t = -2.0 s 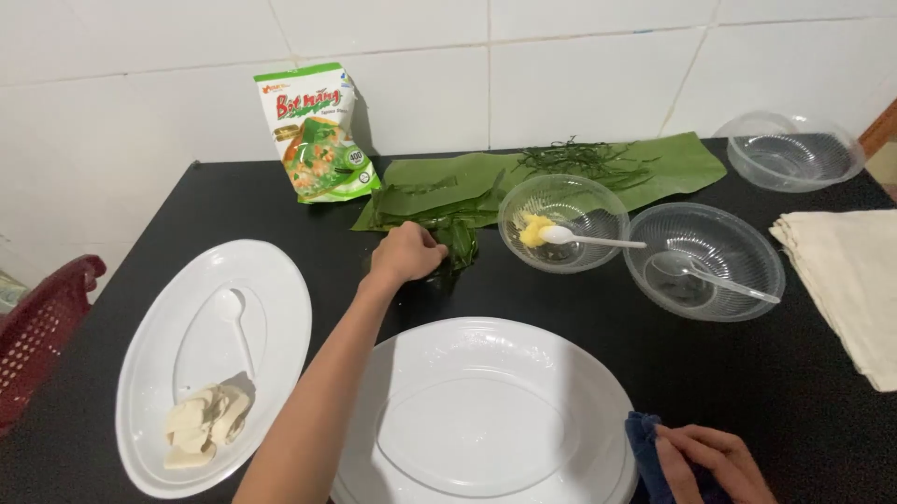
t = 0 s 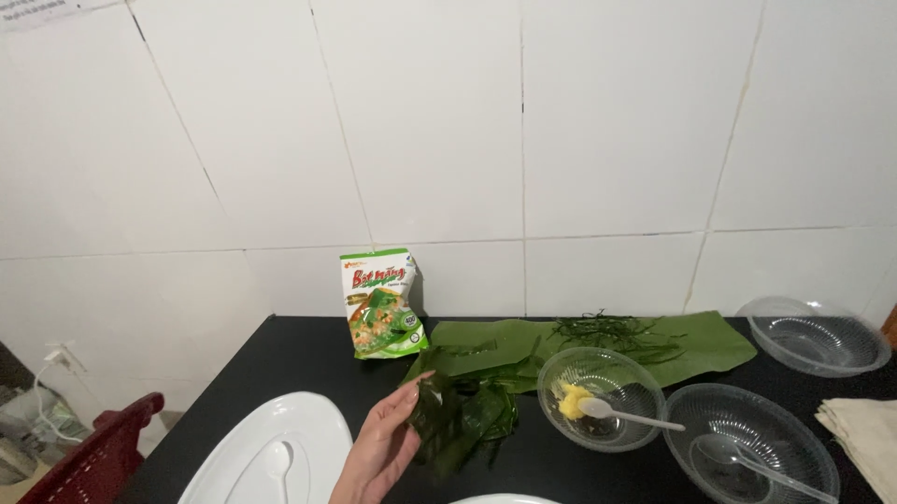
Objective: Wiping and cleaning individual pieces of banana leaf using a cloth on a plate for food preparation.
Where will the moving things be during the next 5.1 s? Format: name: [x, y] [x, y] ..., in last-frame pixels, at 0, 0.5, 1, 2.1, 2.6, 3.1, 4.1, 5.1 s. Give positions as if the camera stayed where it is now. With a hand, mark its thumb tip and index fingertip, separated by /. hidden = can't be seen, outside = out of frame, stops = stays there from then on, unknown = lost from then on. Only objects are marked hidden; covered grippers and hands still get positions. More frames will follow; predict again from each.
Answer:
blue cloth: hidden hidden outside hidden hidden outside [477, 488] hidden
banana leaf piece with jagged end: [443, 423] [432, 440] [457, 464] [457, 462] [467, 423] [476, 433] [452, 419] outside
left hand: [415, 391]/[433, 378] [412, 392]/[428, 371] [445, 412]/[456, 399] [451, 399]/[454, 387] [466, 405]/[456, 376] [459, 406]/[475, 393] [450, 399]/[446, 380] outside

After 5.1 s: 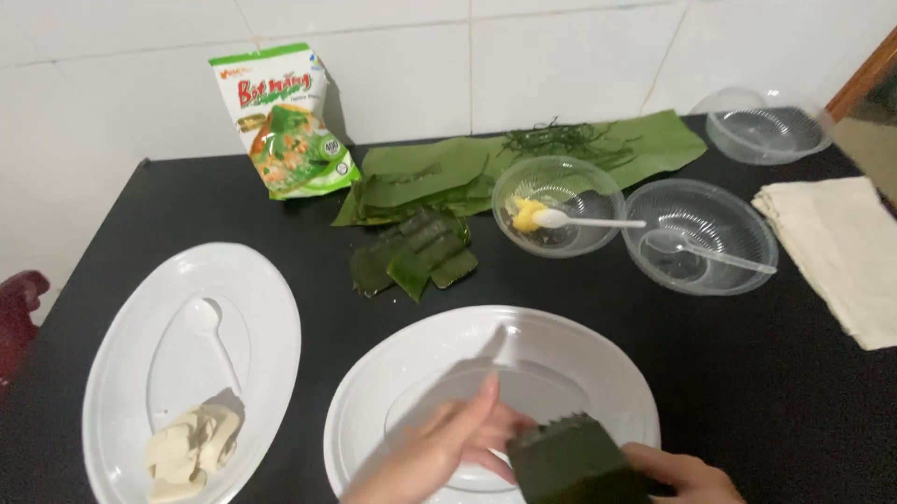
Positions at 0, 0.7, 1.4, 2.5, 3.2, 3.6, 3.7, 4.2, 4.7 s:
blue cloth: hidden [638, 487] [653, 478] [437, 423] [533, 390] [597, 402] [595, 413] [529, 442] [447, 432]
banana leaf piece with jagged end: [575, 465] [459, 439] [529, 428] [519, 426] [503, 450] [501, 424] [500, 422] [496, 422] [511, 406]
left hand: [498, 381]/[536, 429] [480, 412]/[493, 407] [480, 502]/[512, 465] [446, 482]/[455, 471] outside/[464, 468] [465, 479]/[463, 446] outside/[478, 440] outside/[461, 423] [460, 475]/[454, 433]
right hand: [603, 487]/[595, 502] [617, 499]/[608, 451] [630, 463]/[634, 443] [451, 438]/[435, 420] [538, 384]/[553, 401] [601, 378]/[605, 369] [586, 389]/[588, 385] [534, 440]/[536, 439] [477, 442]/[475, 442]

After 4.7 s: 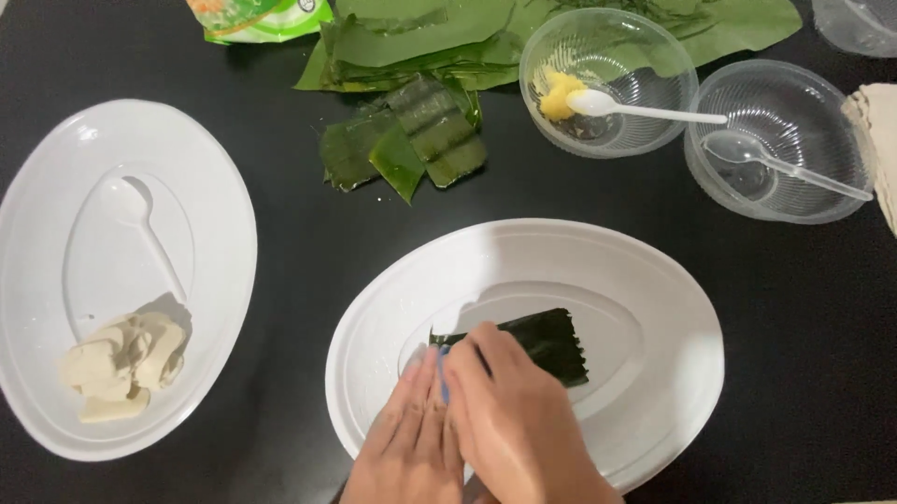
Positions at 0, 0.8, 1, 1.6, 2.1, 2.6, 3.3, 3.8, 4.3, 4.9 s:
blue cloth: [444, 371] [439, 373] [474, 348] [455, 390] [612, 361] [778, 419] [789, 423] [783, 425] [766, 420] [466, 355]
banana leaf piece with jagged end: [533, 350] [528, 349] [547, 330] [512, 349] [520, 360] [550, 369] [553, 368] [593, 290] [565, 373] [553, 335]
left hand: [462, 430]/[456, 377] [453, 408]/[448, 376] [449, 413]/[451, 369] [457, 423]/[447, 387] [541, 501]/[458, 373] [523, 340]/[519, 317] [562, 331]/[554, 339] [546, 305]/[557, 339] [548, 487]/[497, 412] [465, 439]/[476, 399]
right hand: [481, 383]/[480, 386] [497, 394]/[482, 372] [505, 352]/[503, 350] [484, 404]/[482, 421] [624, 359]/[628, 370] [819, 366]/[815, 377] [810, 376]/[810, 371] [809, 377]/[803, 369] [799, 375]/[799, 376] [493, 372]/[487, 354]

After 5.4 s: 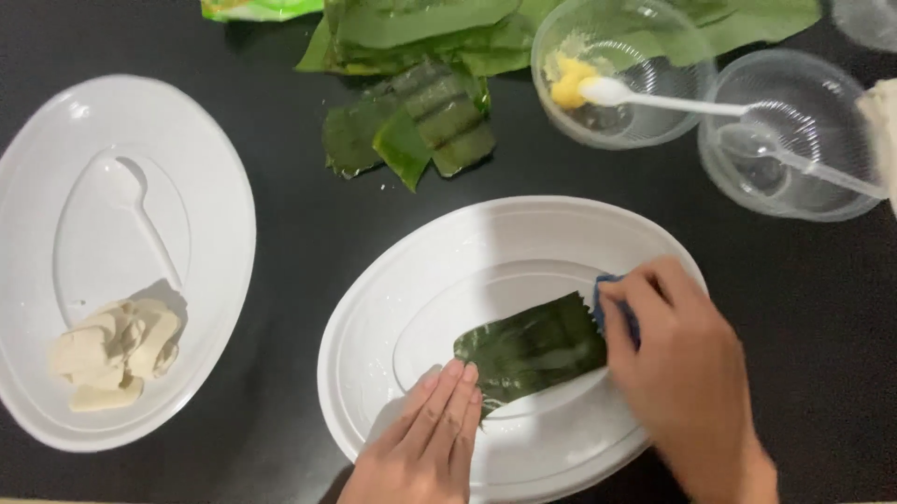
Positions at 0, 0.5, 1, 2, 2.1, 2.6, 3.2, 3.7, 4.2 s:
blue cloth: [611, 307] [561, 336] [635, 362] [813, 425] [821, 425] [815, 420] [776, 377] [781, 384] [772, 380]
banana leaf piece with jagged end: [531, 351] [527, 351] [557, 340] [595, 357] [607, 358] [620, 289] outside outside outside
left hand: [476, 429]/[478, 396] [477, 430]/[482, 389] [484, 434]/[486, 394] [573, 367]/[548, 312] [580, 363]/[559, 330] [575, 239]/[573, 254] outside/[379, 6] [402, 12]/[397, 22] [404, 29]/[411, 33]
right hand: [604, 313]/[605, 304] [574, 346]/[580, 348] [533, 401]/[523, 423] [834, 376]/[841, 374] [840, 379]/[847, 377] [837, 377]/[841, 371] [791, 355]/[794, 370] [796, 362]/[796, 364] [786, 357]/[789, 357]

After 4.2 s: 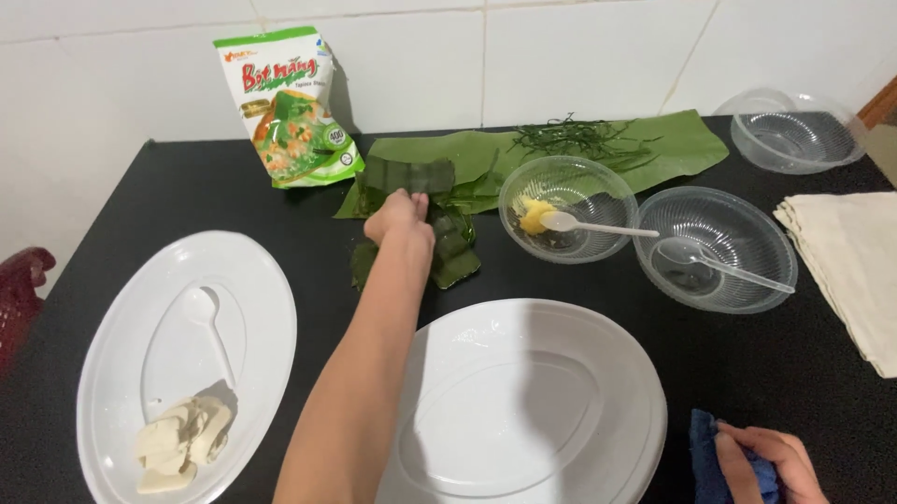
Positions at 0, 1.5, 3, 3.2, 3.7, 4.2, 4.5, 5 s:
blue cloth: [712, 456] [712, 471] [709, 488] [711, 487] [656, 479] [434, 412] [489, 399] [428, 432]
ribbed rectangular banana leaf piece: [451, 249] [452, 257] [490, 433] [492, 433] [483, 423] [507, 411] [462, 427] [498, 417]
left hand: [402, 198]/[407, 198] [424, 247]/[469, 228] [490, 426]/[483, 407] [491, 425]/[489, 393] outside/[443, 464] [429, 473]/[436, 462] [441, 478]/[439, 463] [439, 482]/[439, 461]
right hand: [719, 434]/[720, 434] [717, 440]/[712, 438] [718, 446]/[714, 443] [719, 447]/[718, 444] [643, 437]/[642, 429] [437, 446]/[438, 428] [497, 404]/[498, 401] [418, 461]/[421, 452]

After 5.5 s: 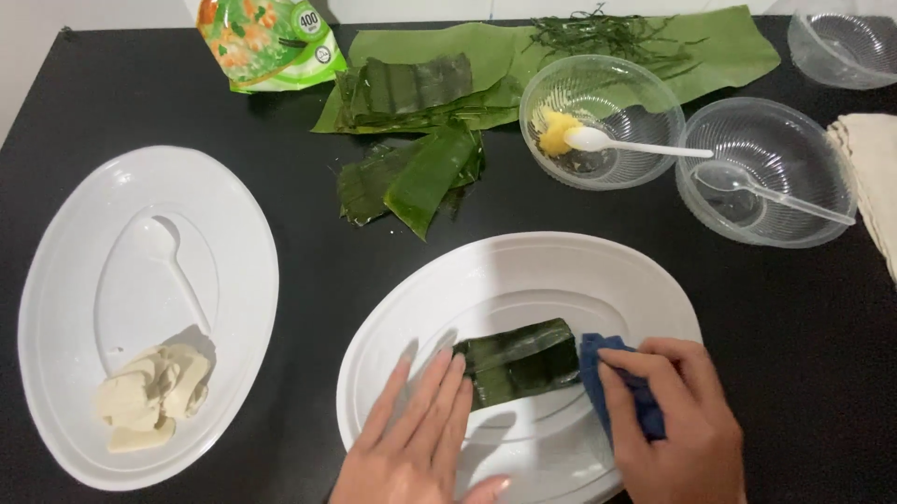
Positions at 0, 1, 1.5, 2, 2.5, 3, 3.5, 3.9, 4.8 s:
blue cloth: [611, 384] [603, 404] [489, 368] [603, 343] [531, 337] [591, 351] [667, 370] [779, 409] [774, 414]
ribbed rectangular banana leaf piece: [517, 361] [522, 367] [543, 353] [517, 363] [500, 359] [545, 356] [538, 370] [549, 367] [583, 351]
left hand: [518, 476]/[469, 381] [536, 477]/[491, 376] [470, 419]/[470, 371] [465, 424]/[473, 368] [467, 412]/[470, 364] [484, 433]/[476, 376] [541, 467]/[488, 379] [507, 372]/[498, 347] [549, 398]/[556, 394]
right hand: [612, 368]/[610, 356] [607, 425]/[574, 369] [511, 382]/[503, 366] [611, 338]/[610, 335] [546, 334]/[559, 344] [515, 385]/[500, 394] [684, 354]/[684, 357] [796, 366]/[801, 368] [788, 375]/[788, 369]

